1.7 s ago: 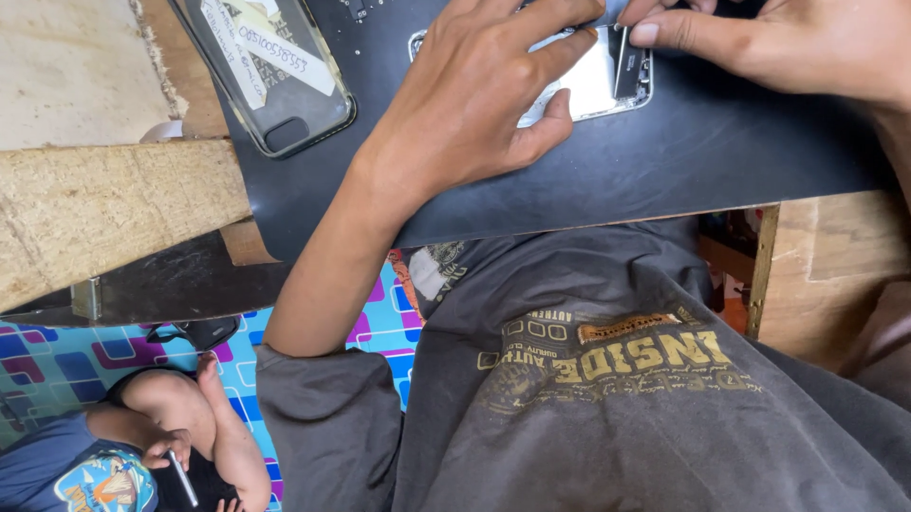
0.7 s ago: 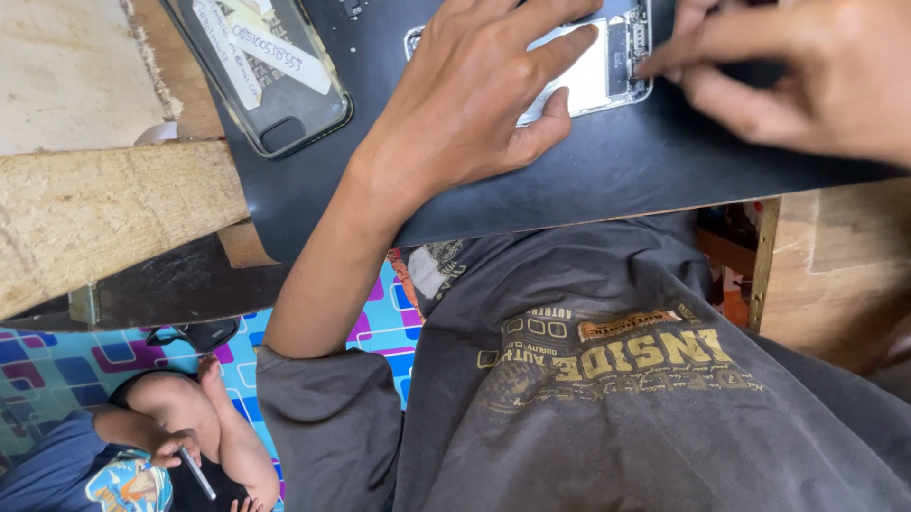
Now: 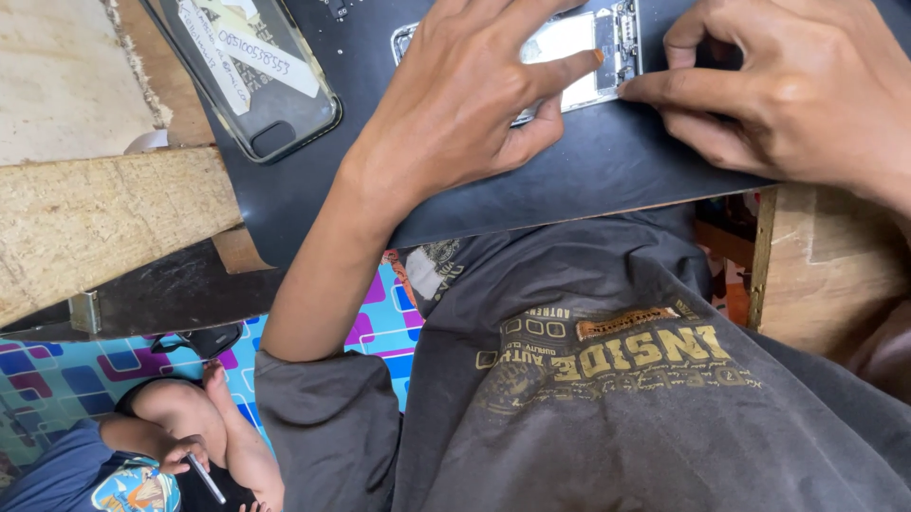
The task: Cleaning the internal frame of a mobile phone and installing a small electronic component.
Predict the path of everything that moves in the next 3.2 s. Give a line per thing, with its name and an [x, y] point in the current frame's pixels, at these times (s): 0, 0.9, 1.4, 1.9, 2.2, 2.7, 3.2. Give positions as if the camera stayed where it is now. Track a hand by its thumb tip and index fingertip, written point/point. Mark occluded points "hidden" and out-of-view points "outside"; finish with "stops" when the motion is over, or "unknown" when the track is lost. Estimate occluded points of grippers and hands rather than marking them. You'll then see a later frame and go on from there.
left hand: [544, 93]/[589, 62] [543, 91]/[572, 72] [537, 93]/[579, 65] [535, 91]/[581, 64] [535, 94]/[581, 66] [538, 99]/[581, 69] [539, 92]/[584, 61]
right hand: [659, 99]/[626, 80] [620, 82]/[626, 42] [634, 64]/[621, 43] [643, 69]/[623, 50] [640, 71]/[623, 50] [639, 75]/[622, 53] [639, 89]/[617, 76]

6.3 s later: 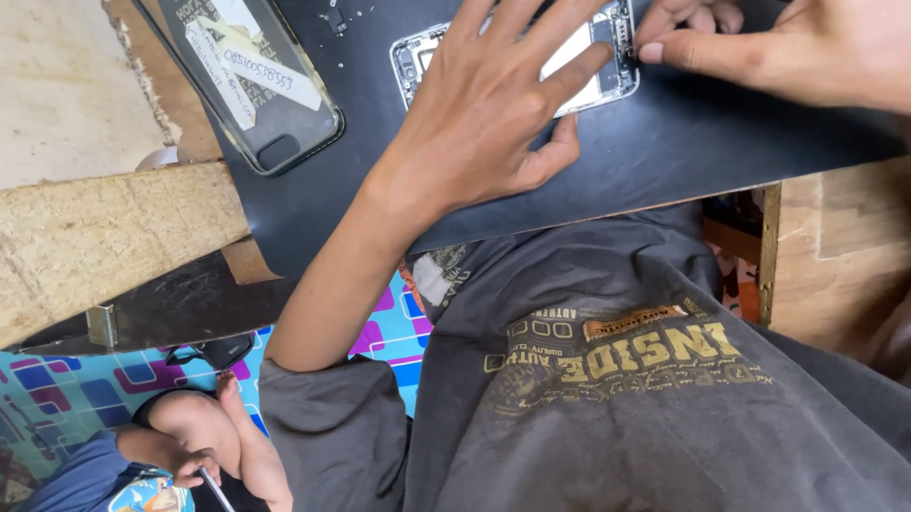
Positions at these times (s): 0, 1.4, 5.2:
left hand: [571, 109]/[595, 48] [572, 119]/[600, 69] [589, 123]/[611, 62]

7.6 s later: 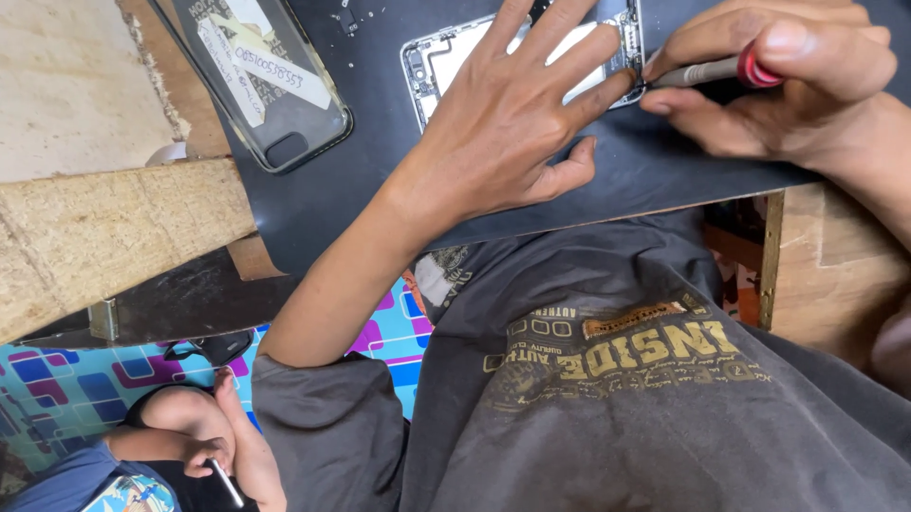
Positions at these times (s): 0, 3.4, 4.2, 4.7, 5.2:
silver precision screwdriver with red cap: [710, 71] hidden hidden [673, 14] [699, 26]
right hand: [655, 91]/[777, 38] outside/[694, 2] [661, 60]/outside [660, 64]/[780, 6] [674, 63]/[756, 10]

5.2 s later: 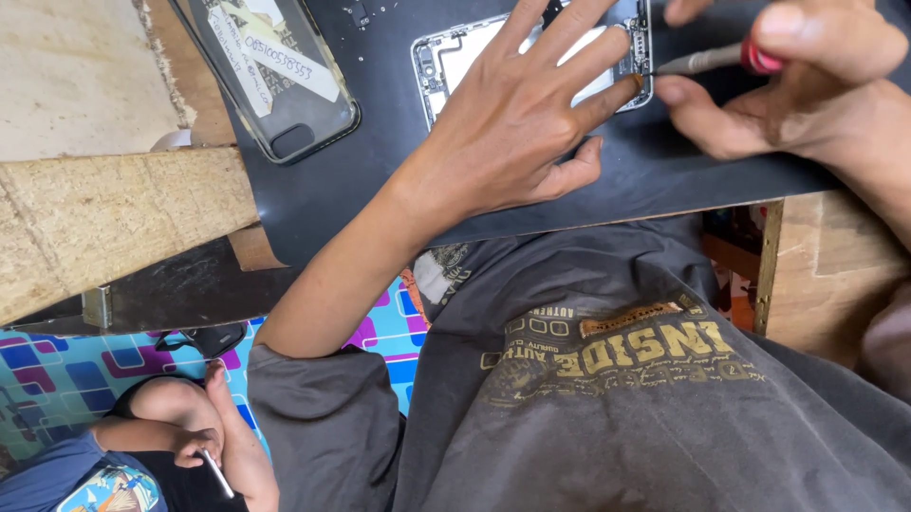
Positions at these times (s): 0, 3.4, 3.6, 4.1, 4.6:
silver precision screwdriver with red cap: [710, 31] [727, 74] [738, 62] [740, 58] [711, 90]
left hand: [593, 128]/[625, 72] [596, 120]/[632, 72] [576, 118]/[628, 80] stops
right hand: [684, 67]/[768, 17] [735, 38]/[695, 53] [711, 81]/[887, 39] [690, 79]/[823, 10] [656, 94]/[666, 84]

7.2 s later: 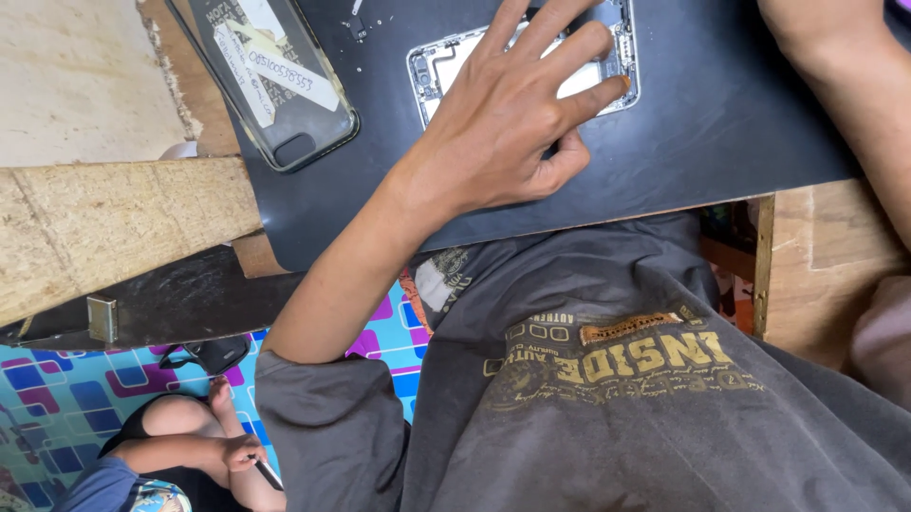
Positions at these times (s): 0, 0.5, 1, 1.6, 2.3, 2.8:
silver precision screwdriver with red cap: hidden hidden [714, 56] [700, 68] [675, 91] [677, 91]
left hand: [571, 115]/[613, 80] [568, 120]/[609, 88] [556, 123]/[610, 90] [551, 131]/[601, 96] [552, 129]/[594, 96] [553, 125]/[609, 93]

